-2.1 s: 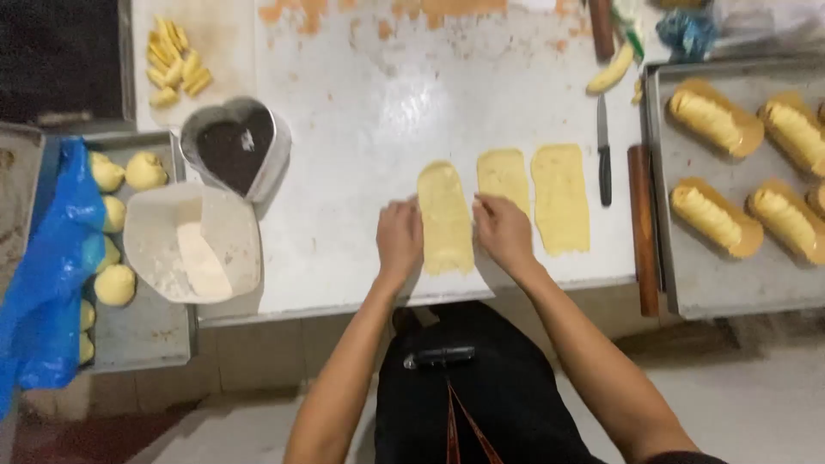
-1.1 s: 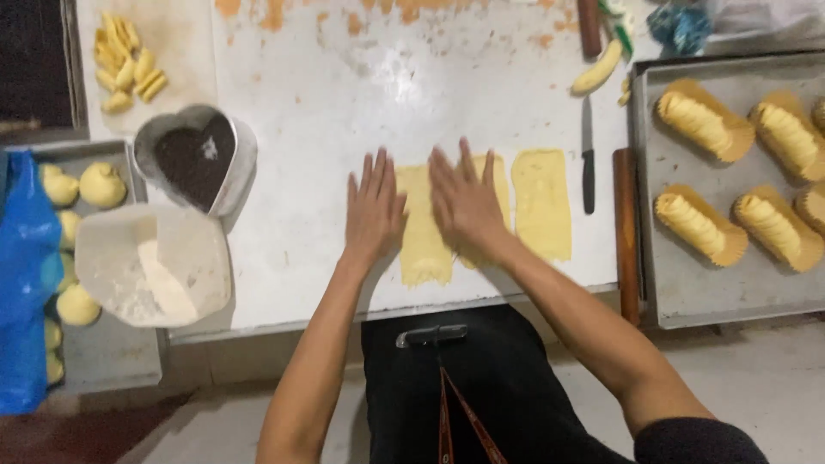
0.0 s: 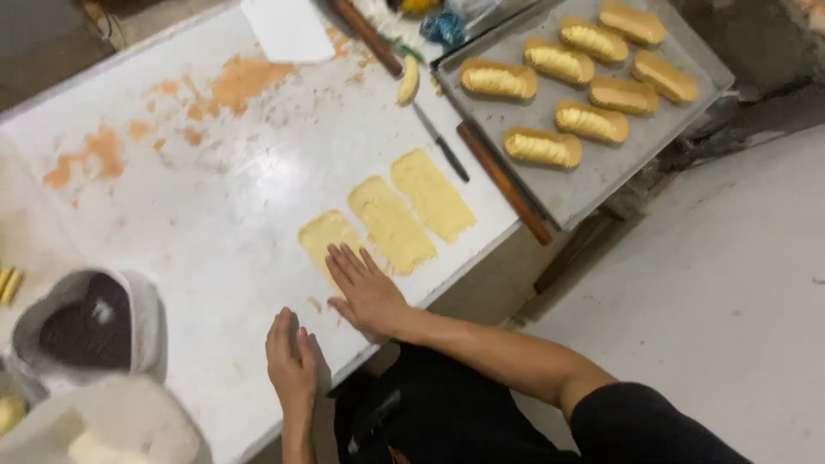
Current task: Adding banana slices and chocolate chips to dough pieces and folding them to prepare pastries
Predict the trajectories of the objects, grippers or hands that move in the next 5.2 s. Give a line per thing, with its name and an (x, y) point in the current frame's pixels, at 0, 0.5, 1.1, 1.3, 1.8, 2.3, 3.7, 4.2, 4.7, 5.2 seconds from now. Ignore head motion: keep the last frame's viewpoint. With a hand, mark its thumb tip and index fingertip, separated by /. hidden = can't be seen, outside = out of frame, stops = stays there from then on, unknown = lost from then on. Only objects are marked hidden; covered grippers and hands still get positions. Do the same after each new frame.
black-handled knife: (440, 140) (440, 140) (440, 140) (440, 140) (440, 140) (442, 140) (541, 133) (485, 136) (448, 130) (440, 182)
peeled banana: (409, 80) (409, 80) (409, 80) (409, 80) (409, 80) (409, 80) (409, 80) (420, 104) (418, 107) (397, 174)
left hand: (299, 333)/(288, 312) (267, 439)/(262, 415) outside outside (267, 456)/(281, 420) (406, 244)/(404, 230) (429, 111)/(413, 97) (419, 123)/(405, 100) (418, 122)/(408, 106) (371, 168)/(389, 154)
right hand: (328, 300)/(327, 258) (280, 394)/(268, 383) (250, 445)/(218, 435) (273, 423)/(236, 407) (364, 346)/(357, 328) (465, 165)/(454, 136) (544, 150)/(533, 144) (499, 151)/(487, 130) (463, 149)/(451, 129) (449, 194)/(440, 190)

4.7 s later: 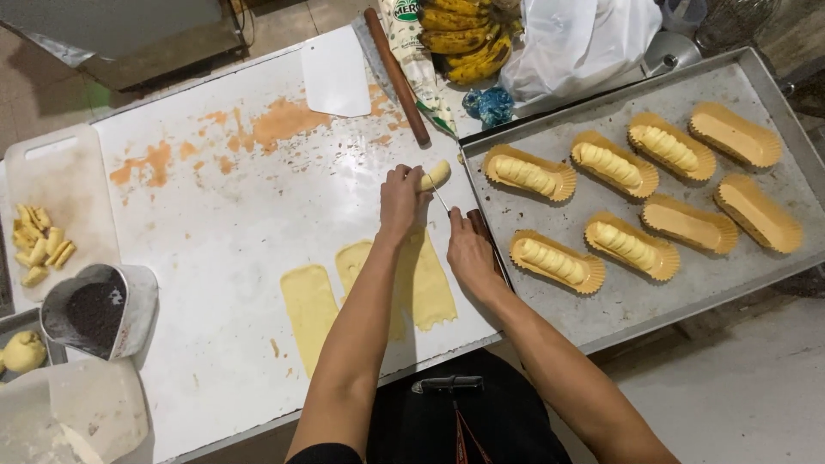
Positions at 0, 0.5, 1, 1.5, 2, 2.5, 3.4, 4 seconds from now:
black-handled knife: (450, 213) (404, 275) (332, 347) (291, 429) outside outside (329, 399) (399, 305)
peeled banana: (432, 178) (364, 255) (297, 326) (248, 417) (236, 461) outside (289, 377) (377, 260)
left hand: (429, 193)/(422, 175) (340, 245)/(365, 232) (295, 318)/(297, 308) (249, 410)/(249, 395) (215, 461)/(217, 438) outside/(226, 441) (287, 378)/(288, 352) (364, 254)/(374, 237)
right hand: (459, 236)/(455, 211) (409, 291)/(407, 281) (338, 357)/(347, 354) (298, 441)/(312, 435) outside outside (333, 411)/(341, 418) (399, 313)/(391, 325)

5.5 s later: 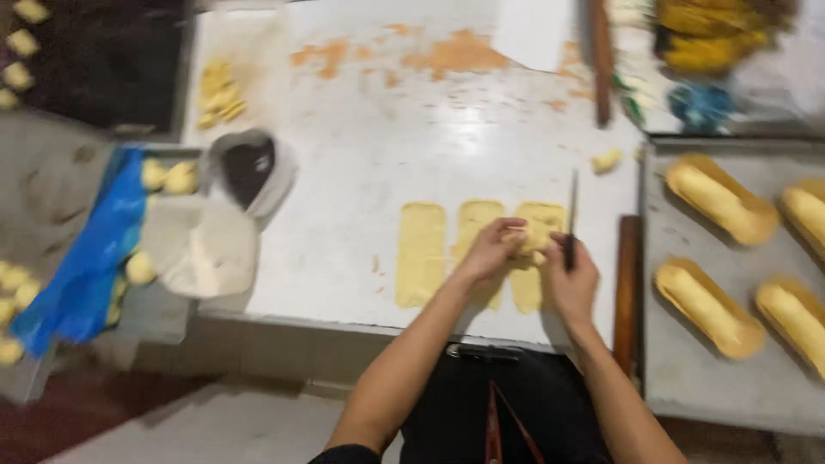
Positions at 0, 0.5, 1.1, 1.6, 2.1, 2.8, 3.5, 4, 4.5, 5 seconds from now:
black-handled knife: (570, 236) (559, 267) (556, 261) (554, 250) (553, 252) (552, 249) (544, 245) (552, 244) (551, 244) (566, 279)
peeled banana: (531, 241) (516, 230) (529, 221) (525, 217) (526, 219) (526, 220) (535, 215) (548, 215) stops
left hand: (527, 238)/(525, 221) (517, 224)/(512, 214) (533, 219)/(528, 206) (529, 214)/(528, 202) (534, 219)/(533, 204) (532, 213)/(532, 201) (515, 190)/(541, 198) (546, 214)/(542, 194) (531, 223)/(527, 217) (536, 232)/(563, 222)
right hand: (555, 245)/(556, 236) (562, 276)/(556, 279) (558, 269)/(554, 286) (557, 256)/(543, 271) (556, 259)/(544, 273) (555, 256)/(542, 268) (546, 252)/(536, 265) (557, 247)/(536, 262) (547, 256)/(547, 265) (568, 299)/(567, 305)

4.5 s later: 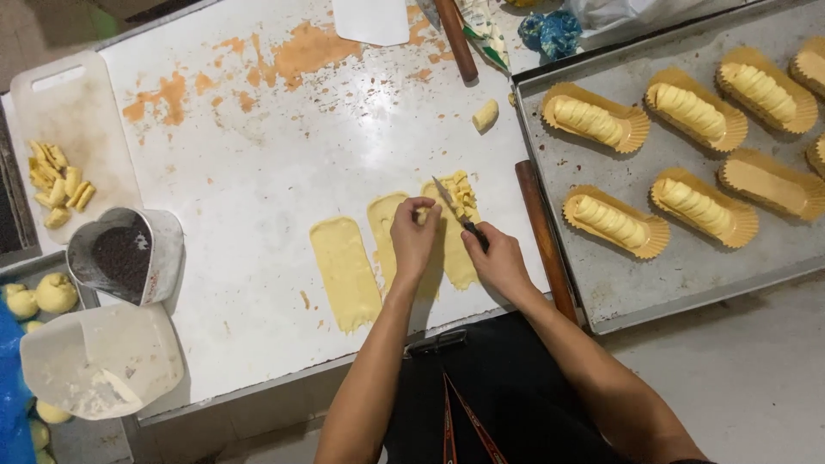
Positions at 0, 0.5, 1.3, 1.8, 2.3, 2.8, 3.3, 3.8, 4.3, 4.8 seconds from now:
black-handled knife: (464, 222) (488, 251) (493, 217) (457, 163) (481, 167) (480, 167) (484, 163) (492, 177) (473, 177) (465, 177)
left hand: (438, 209)/(433, 203) (446, 216)/(466, 198) (430, 198)/(429, 181) (457, 222)/(446, 206) (460, 226)/(433, 181) (437, 201)/(434, 188) (442, 202)/(442, 190) (396, 221)/(402, 200) (445, 227)/(434, 203) (448, 216)/(438, 199)
right hand: (463, 235)/(469, 243) (496, 271)/(499, 274) (475, 246)/(488, 220) (463, 184)/(458, 175) (480, 190)/(474, 181) (462, 196)/(463, 188) (481, 184)/(477, 175) (488, 200)/(482, 191) (468, 199)/(467, 192) (461, 197)/(463, 184)

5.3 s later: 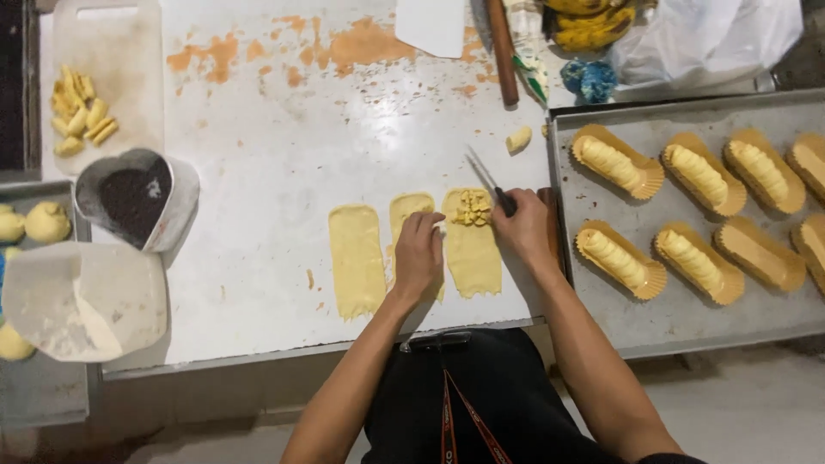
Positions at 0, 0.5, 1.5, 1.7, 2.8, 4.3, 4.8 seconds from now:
black-handled knife: (498, 191) (483, 187) (421, 222) (432, 239) (416, 262) (408, 271) (402, 271)
short peeled banana end piece: (518, 139) (518, 139) (394, 230) (370, 248) (378, 242) stops
left hand: (436, 230)/(445, 220) (387, 258)/(390, 247) (394, 226)/(404, 223) (359, 230)/(376, 227) (386, 225)/(384, 209) (352, 232)/(369, 223) (351, 233)/(364, 223)
right hand: (495, 209)/(500, 201) (482, 200)/(485, 193) (425, 245)/(420, 215) (434, 253)/(434, 251) (423, 274)/(416, 281) (408, 281)/(414, 291) (402, 280)/(409, 287)

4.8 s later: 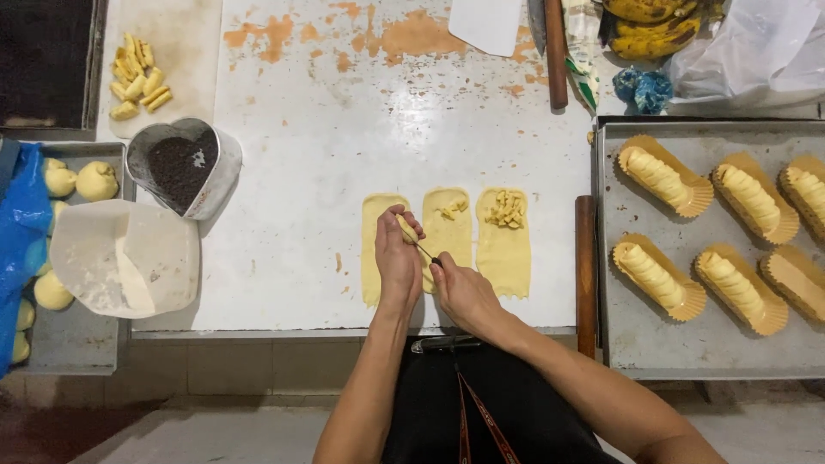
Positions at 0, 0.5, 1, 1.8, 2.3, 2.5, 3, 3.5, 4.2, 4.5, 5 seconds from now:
black-handled knife: (433, 259) (434, 260) (448, 252) (493, 224) (473, 239) (473, 245) (473, 240) (470, 241) (468, 248) (469, 247) (483, 252)
short peeled banana end piece: (406, 228) (409, 220) (421, 211) (438, 231) (436, 216) (432, 216) (432, 212) (433, 209) (437, 211) (442, 213) (457, 206)
left hand: (387, 215)/(400, 207) (420, 218)/(405, 198) (434, 211)/(417, 192) (450, 239)/(436, 218) (430, 215)/(433, 200) (435, 210)/(431, 201) (434, 209)/(429, 196) (435, 210)/(432, 195) (434, 212)/(431, 201) (439, 213)/(432, 198) (449, 220)/(456, 205)
right hand: (433, 268)/(438, 276) (438, 261)/(431, 284) (454, 254)/(441, 274) (498, 233)/(483, 235) (483, 248)/(473, 244) (480, 252)/(472, 251) (482, 246)/(473, 247) (477, 245)/(467, 250) (475, 253)/(465, 251) (474, 249)/(466, 256) (488, 252)/(482, 271)

